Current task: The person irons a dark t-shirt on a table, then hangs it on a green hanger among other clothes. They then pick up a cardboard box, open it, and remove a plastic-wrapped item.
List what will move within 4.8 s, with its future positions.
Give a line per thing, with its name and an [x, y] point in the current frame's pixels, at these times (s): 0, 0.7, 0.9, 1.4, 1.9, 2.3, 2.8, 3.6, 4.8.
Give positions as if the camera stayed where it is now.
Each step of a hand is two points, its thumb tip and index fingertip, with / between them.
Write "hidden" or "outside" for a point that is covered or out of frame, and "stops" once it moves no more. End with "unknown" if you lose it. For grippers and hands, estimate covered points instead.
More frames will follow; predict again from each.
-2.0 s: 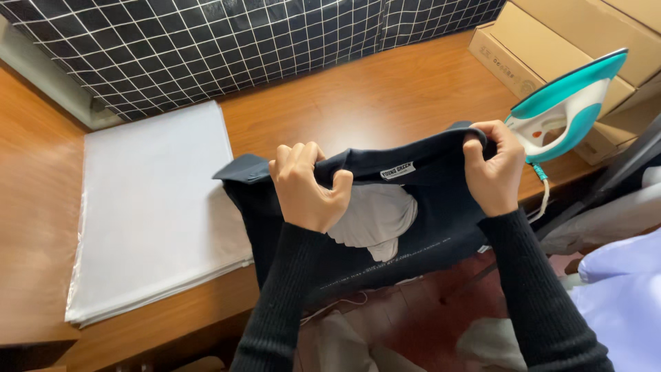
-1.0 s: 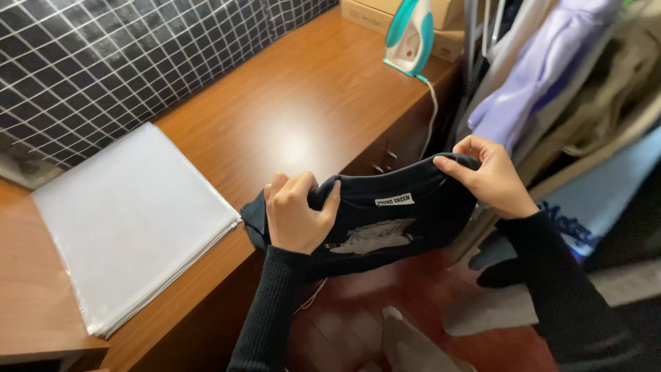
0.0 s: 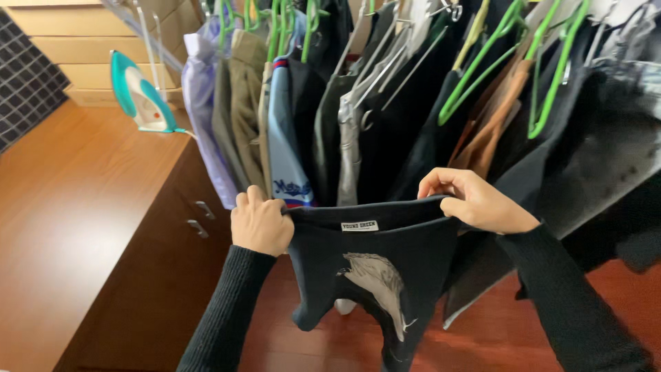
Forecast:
dark printed t-shirt: [370, 271] [489, 241] [485, 238] [416, 228] [357, 219] [346, 221] [364, 263] [305, 295] [336, 281]
green plastic hanger: [480, 62] [480, 62] [480, 62] [494, 48] [489, 48] [466, 58] [404, 114] [384, 195] [348, 213]
left hand: [280, 218]/[279, 216] [417, 187]/[435, 172] [411, 168]/[428, 158] [398, 161]/[404, 149] [342, 146]/[344, 138] [327, 148]/[331, 141] [322, 189]/[323, 181] [233, 207]/[226, 205] [283, 205]/[287, 197]
right hand: [444, 208]/[418, 199] [564, 197]/[532, 194] [562, 205]/[531, 207] [482, 82]/[512, 65] [470, 83]/[473, 69] [423, 131]/[428, 131] [442, 207]/[441, 203] [532, 242]/[533, 260] [478, 245]/[491, 266]

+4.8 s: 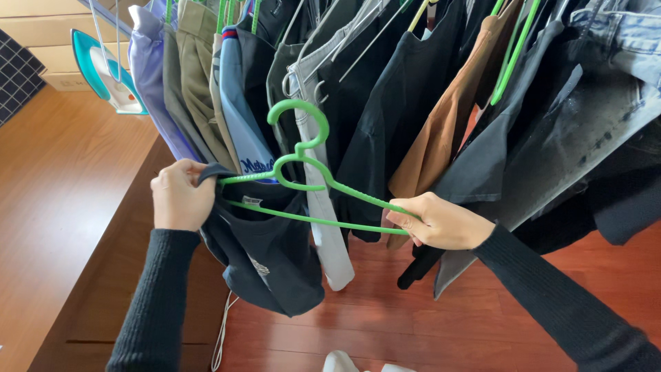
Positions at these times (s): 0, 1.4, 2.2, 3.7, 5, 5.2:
dark printed t-shirt: [266, 253] [259, 257] [272, 219] [272, 238] [338, 215] [338, 213]
green plastic hanger: [303, 186] [282, 197] [320, 168] [317, 148] [266, 127] [274, 126]
left hand: [206, 178]/[210, 170] [214, 193]/[227, 175] [221, 157]/[211, 134] [254, 150]/[243, 156] [217, 151]/[214, 167] [226, 149]/[221, 165]
right hand: [389, 212]/[404, 234] [367, 214]/[370, 217] [380, 203]/[383, 220] [419, 174]/[396, 182] [468, 162]/[476, 186] [462, 152]/[465, 175]

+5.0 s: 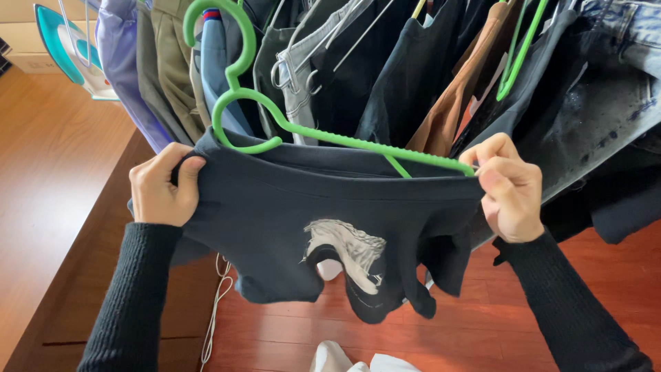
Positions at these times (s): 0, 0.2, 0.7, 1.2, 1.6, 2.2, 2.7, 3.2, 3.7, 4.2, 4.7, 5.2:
dark printed t-shirt: [336, 227] [337, 226] [325, 232] [325, 229] [337, 242] [368, 241] [367, 247] [436, 289] [533, 331] [447, 275] [450, 245] [430, 181]
green plastic hanger: [253, 129] [263, 129] [359, 151] [329, 136] [350, 146] [402, 134] [397, 141] [430, 166] [485, 202] [426, 154] [485, 139] [461, 29]
left hand: [198, 153]/[195, 170] [208, 151]/[203, 169] [297, 163]/[280, 169] [268, 158]/[254, 169] [289, 169]/[277, 176] [263, 183]/[246, 194] [276, 198]/[254, 195] [322, 151]/[301, 152] [389, 110]/[378, 99] [371, 100]/[382, 80] [338, 86]/[355, 64] [349, 87]/[366, 61]
right hand: [481, 169]/[489, 196] [476, 159]/[478, 184] [381, 170]/[390, 168] [437, 182]/[425, 136] [425, 170]/[430, 162] [487, 151]/[487, 152] [486, 167]/[490, 174] [529, 261]/[491, 254] [571, 287]/[549, 281] [448, 216]/[444, 220] [509, 191]/[502, 204] [451, 84]/[453, 96]

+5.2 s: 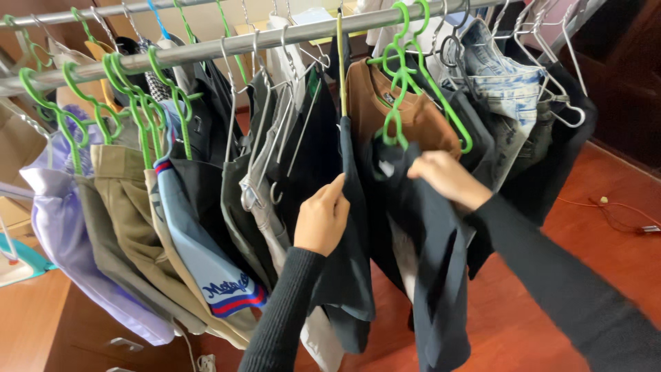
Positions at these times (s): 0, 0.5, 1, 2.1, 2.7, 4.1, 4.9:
dark printed t-shirt: [423, 243] [388, 181] [391, 178] [396, 167] [425, 179] hidden hidden
green plastic hanger: [393, 129] [373, 58] [369, 62] [370, 66] [370, 66] hidden hidden
left hand: [338, 197]/[345, 174] [339, 201]/[343, 179] [378, 163]/[360, 141] [351, 144]/[342, 112] [378, 158]/[368, 130] outside unknown
right hand: [407, 169]/[410, 175] [387, 101]/[387, 108] [374, 115]/[372, 118] [377, 124]/[382, 83] [404, 139]/[398, 119] outside unknown

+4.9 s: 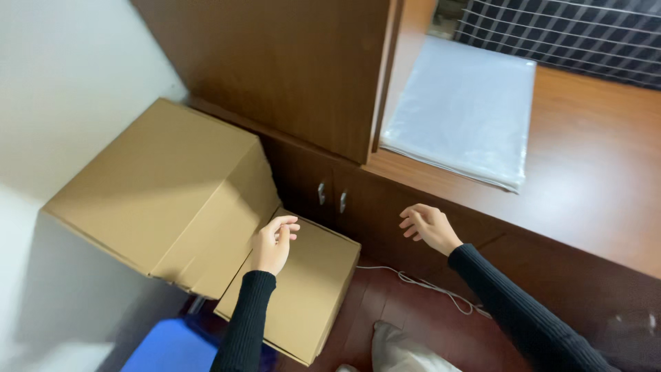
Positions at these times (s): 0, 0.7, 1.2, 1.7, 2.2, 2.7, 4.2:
flat brown cardboard box: [294, 284] [294, 284] [294, 284] [276, 270] [275, 272] [278, 269] [262, 253]
left hand: [283, 228]/[296, 221] [247, 296]/[242, 287] [269, 326]/[257, 327] [281, 325]/[266, 332] [277, 325]/[278, 332] [274, 328]/[276, 333] outside
right hand: [410, 212]/[401, 216] [335, 217]/[334, 214] [320, 226]/[324, 218] [321, 243]/[324, 243] [313, 244]/[320, 243] [318, 239]/[318, 242] [361, 194]/[359, 199]

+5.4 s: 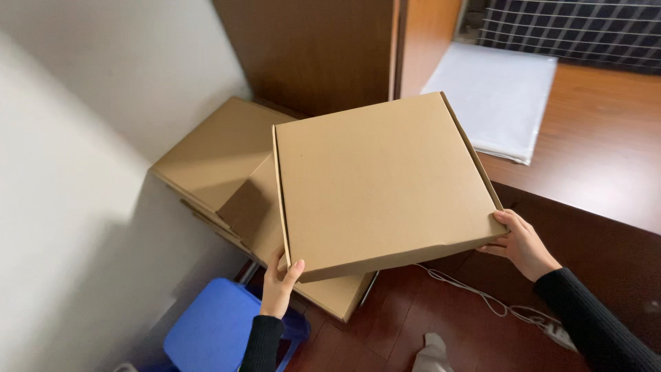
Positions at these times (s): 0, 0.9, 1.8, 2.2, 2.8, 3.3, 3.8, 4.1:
flat brown cardboard box: [382, 186] outside outside outside outside outside outside outside
left hand: [300, 261]/[294, 244] [544, 186]/[529, 167] outside/[639, 145] [654, 123]/[623, 129] [626, 86]/[617, 87] [630, 77]/[619, 80] [642, 76]/[632, 79] [646, 76]/[621, 85]
right hand: [498, 214]/[492, 218] outside outside outside outside outside outside outside

